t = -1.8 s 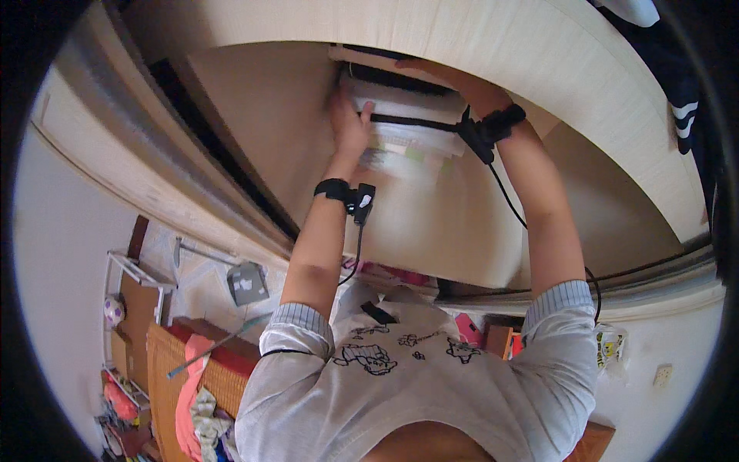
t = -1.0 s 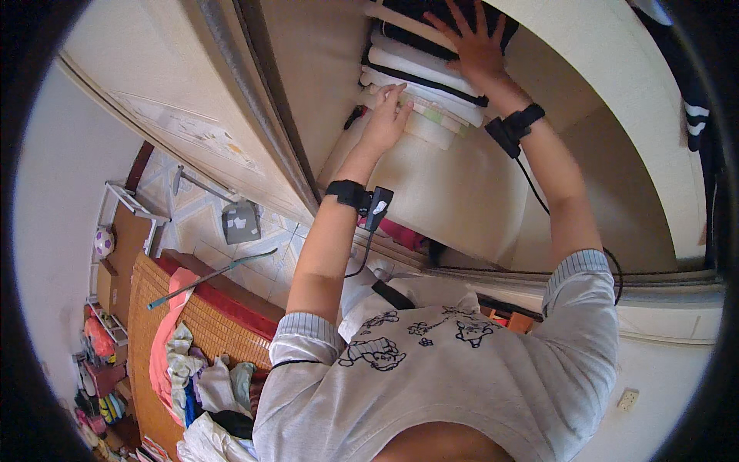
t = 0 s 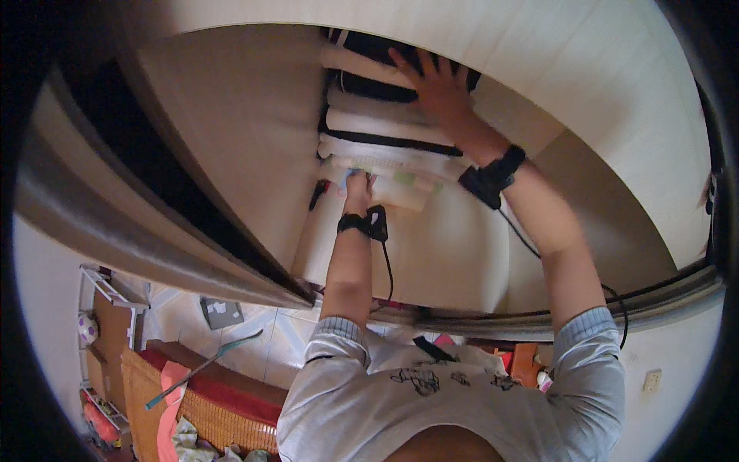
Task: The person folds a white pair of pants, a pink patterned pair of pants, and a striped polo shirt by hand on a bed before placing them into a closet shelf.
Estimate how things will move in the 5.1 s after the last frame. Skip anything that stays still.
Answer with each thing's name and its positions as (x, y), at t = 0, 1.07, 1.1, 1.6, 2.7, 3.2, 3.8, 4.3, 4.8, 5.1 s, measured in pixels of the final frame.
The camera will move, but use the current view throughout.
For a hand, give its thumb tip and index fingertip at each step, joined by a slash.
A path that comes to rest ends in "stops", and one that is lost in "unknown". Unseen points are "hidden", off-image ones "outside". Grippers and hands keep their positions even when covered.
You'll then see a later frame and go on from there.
left hand: (364, 170)/(364, 165) (359, 178)/(343, 178) (363, 179)/(341, 179) (385, 173)/(341, 162) (375, 171)/(352, 151) (373, 272)/(375, 265) (319, 436)/(321, 428) (335, 441)/(337, 436) (231, 417)/(236, 413) (221, 420)/(225, 415)
right hand: (422, 97)/(405, 61) (395, 115)/(370, 62) (399, 116)/(375, 64) (398, 48)/outside (435, 73)/(440, 33) (447, 298)/(439, 282) (383, 337)/(371, 323) (339, 343)/(327, 328) (323, 345)/(304, 339) (284, 329)/(268, 330)

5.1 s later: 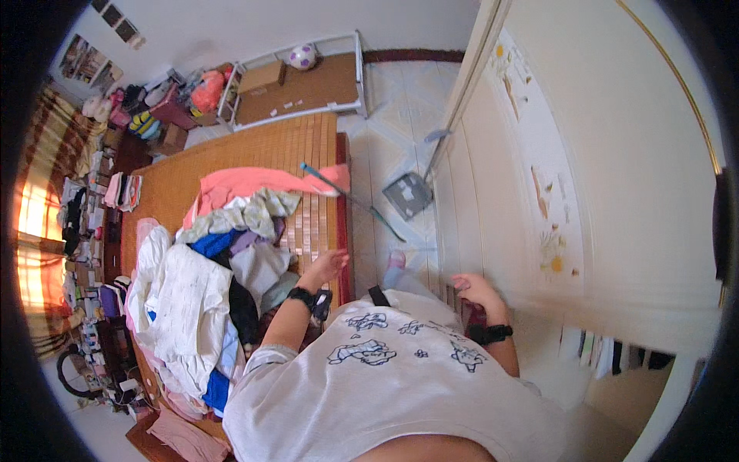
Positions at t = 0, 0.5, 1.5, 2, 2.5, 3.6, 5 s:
left hand: (336, 251)/(343, 253) (308, 229)/(313, 231) (326, 187)/(322, 191) (329, 179)/(327, 177) (329, 177)/(325, 177) (306, 135)/(309, 142) (163, 162)/(165, 160)
right hand: (462, 294)/(454, 279) (464, 246)/(458, 231) (412, 91)/(400, 93) (396, 72)/(387, 76) (374, 58)/(365, 63) (333, 39)/(331, 43) (203, 85)/(203, 89)

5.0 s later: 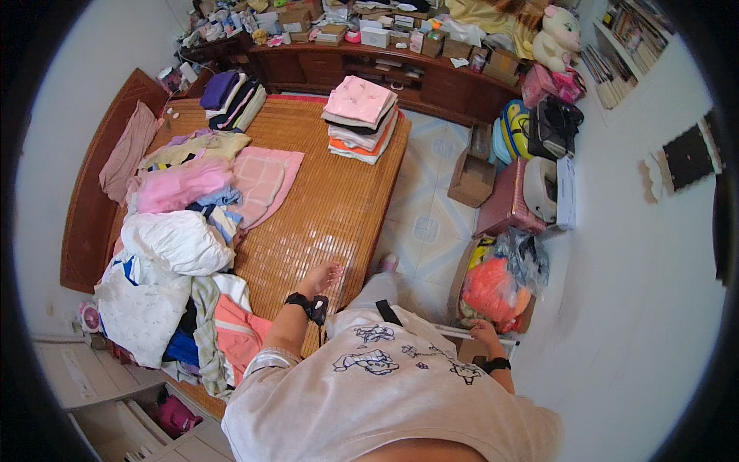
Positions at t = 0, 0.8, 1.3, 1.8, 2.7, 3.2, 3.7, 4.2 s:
stack of folded clothes with pink patterned top piece: (361, 115) (361, 115) (361, 115) (359, 118) (317, 106) (285, 109) (262, 107) (261, 107)
left hand: (334, 263)/(337, 266) (365, 169)/(369, 172) (366, 175)/(378, 172) (390, 164)/(384, 167) (340, 144)/(339, 147) (301, 139)/(304, 143) (272, 140)/(276, 142) (359, 146)/(363, 144)
right hand: (471, 333)/(470, 325) (490, 167)/(487, 168) (421, 108)/(420, 122) (388, 105)/(383, 119) (355, 105)/(338, 104) (328, 107)/(317, 109) (302, 104)/(293, 104) (298, 83)/(307, 94)

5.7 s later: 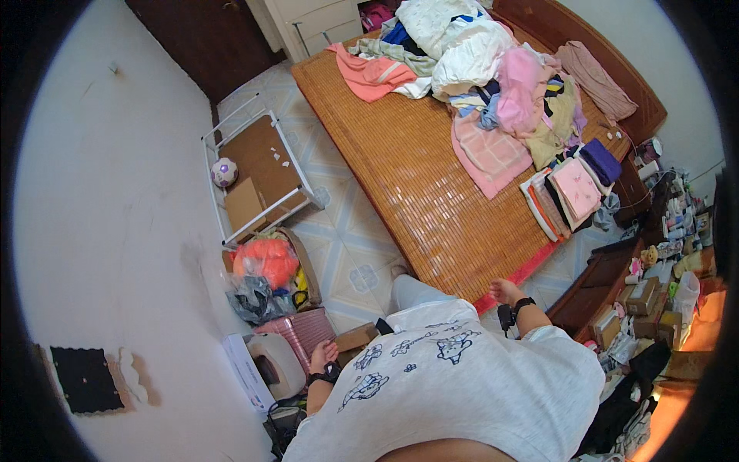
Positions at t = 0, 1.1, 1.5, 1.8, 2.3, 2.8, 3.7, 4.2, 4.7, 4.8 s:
white dress with black bow: (471, 60) (471, 60) (471, 60) (466, 59) (416, 18) (380, 46) (383, 77) (377, 87) (352, 72) (350, 72)
left hand: (325, 342)/(329, 342) (284, 183)/(288, 184) (272, 138)/(276, 143) (286, 134)/(288, 139) (378, 55)/(381, 41) (387, 37)/(396, 36) (383, 41)/(393, 13) (359, 38)/(373, 26) (341, 14)/(345, 8) (338, 14)/(343, 9)
right hand: (494, 279)/(491, 283) (450, 158)/(449, 162) (435, 96)/(436, 101) (453, 86)/(453, 87) (429, 15)/(430, 18) (383, 35)/(401, 37) (389, 37)/(388, 24) (406, 108)/(413, 106) (357, 135)/(370, 135) (361, 130)/(376, 128)

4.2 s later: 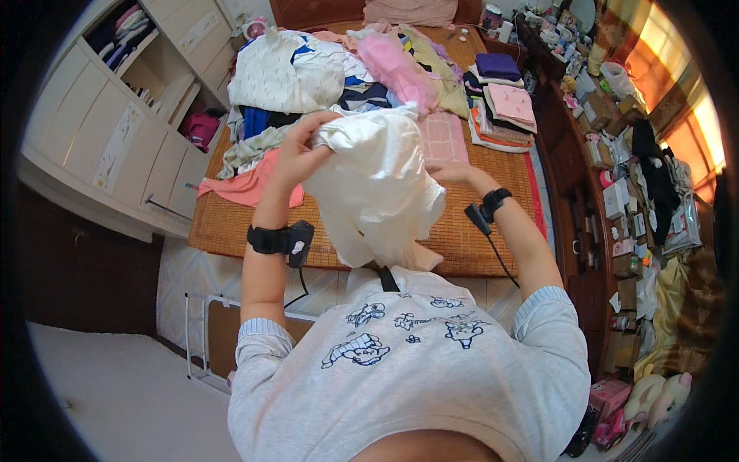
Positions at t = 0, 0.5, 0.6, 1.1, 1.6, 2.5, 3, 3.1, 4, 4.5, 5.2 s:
white dress with black bow: (376, 182) (345, 192) (342, 194) (382, 164) (456, 140) (436, 197) (400, 207) (395, 204) (356, 210) (257, 135) (275, 162)
left hand: (333, 145)/(338, 117) (273, 131)/(266, 119) (268, 133)/(262, 123) (319, 141)/(314, 115) (377, 86)/(374, 74) (374, 141)/(381, 131) (337, 164)/(343, 161) (331, 159)/(337, 154) (345, 170)/(339, 146) (210, 121)/(194, 104) (279, 226)/(276, 220)
right hand: (419, 178)/(407, 169) (417, 244)/(410, 231) (418, 237)/(414, 221) (510, 100)/(514, 86) (627, 54)/(633, 64) (558, 113)/(561, 107) (471, 129)/(478, 124) (467, 123)/(473, 116) (327, 141)/(317, 130) (361, 189)/(357, 177) (371, 161)/(372, 163)

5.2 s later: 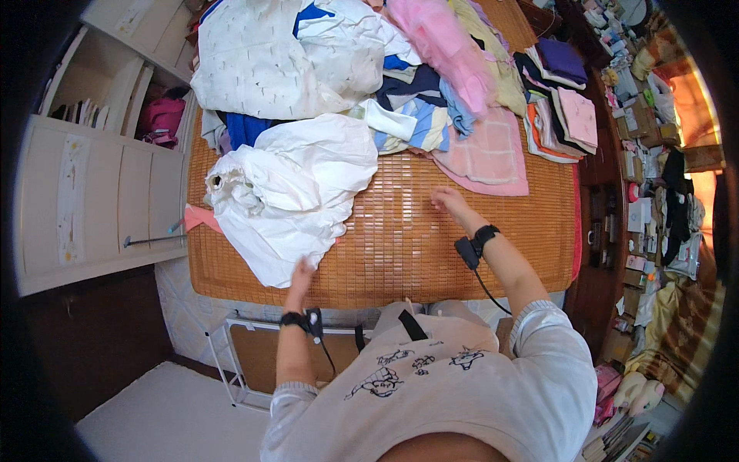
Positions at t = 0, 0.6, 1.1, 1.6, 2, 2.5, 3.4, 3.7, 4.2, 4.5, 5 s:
blue and cream striped polo shirt: (418, 127) (422, 127) (426, 130) (420, 180) (438, 287) (472, 336) (488, 330) (509, 318) (606, 290) (575, 300) (479, 310)
left hand: (313, 269)/(305, 257) (325, 333)/(327, 331) (344, 269)/(348, 266) (412, 211)/(417, 202) (437, 307)/(439, 290) (477, 346)/(470, 324) (421, 346)/(421, 335) (428, 295)/(445, 286) (587, 264)/(638, 270) (431, 311)/(455, 304) (413, 359)/(401, 349)
right hand: (432, 195)/(431, 193) (435, 138)/(430, 144) (454, 168)/(454, 175) (432, 275)/(431, 278) (458, 278)/(466, 257) (489, 329)/(484, 309) (530, 360)/(529, 347) (564, 299)/(563, 291) (700, 252)/(705, 242) (638, 275)/(642, 264) (522, 347)/(521, 338)

